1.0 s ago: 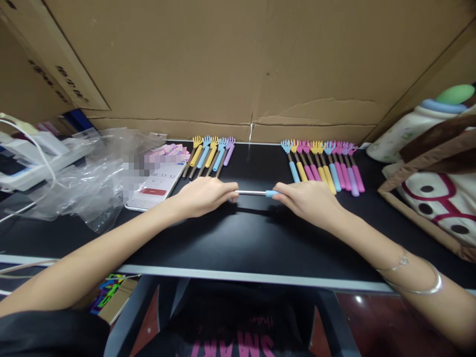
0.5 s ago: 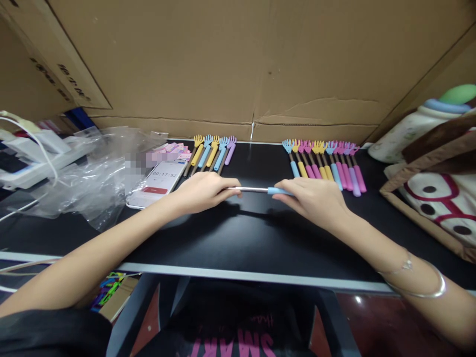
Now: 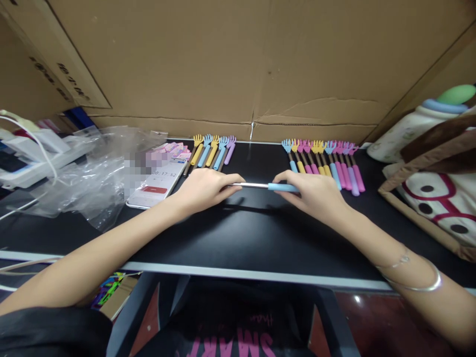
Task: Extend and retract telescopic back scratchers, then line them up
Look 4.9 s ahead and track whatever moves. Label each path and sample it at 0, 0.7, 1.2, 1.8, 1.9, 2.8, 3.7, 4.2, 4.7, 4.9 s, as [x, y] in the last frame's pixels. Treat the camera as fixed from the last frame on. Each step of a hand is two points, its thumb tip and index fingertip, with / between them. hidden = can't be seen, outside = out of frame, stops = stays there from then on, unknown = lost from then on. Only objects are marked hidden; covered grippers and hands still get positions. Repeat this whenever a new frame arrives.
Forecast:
blue telescopic back scratcher: [252, 184] [252, 185] [252, 186] [251, 190] [251, 190] [251, 188] [252, 195] [252, 188] [251, 195] [251, 192]
left hand: [239, 187]/[240, 183] [239, 186]/[240, 179] [240, 186]/[240, 180] [241, 190]/[234, 195] [241, 191]/[237, 199] [243, 189]/[240, 186] [245, 196]/[240, 205] [243, 190]/[243, 187] [246, 194]/[243, 189] [244, 194]/[238, 189]
right hand: [276, 189]/[279, 185] [272, 193]/[274, 188] [273, 194]/[276, 193] [272, 195]/[284, 194] [273, 194]/[286, 193] [271, 194]/[281, 191] [274, 198]/[285, 194] [272, 194]/[281, 190] [272, 205]/[278, 218] [270, 201]/[277, 206]

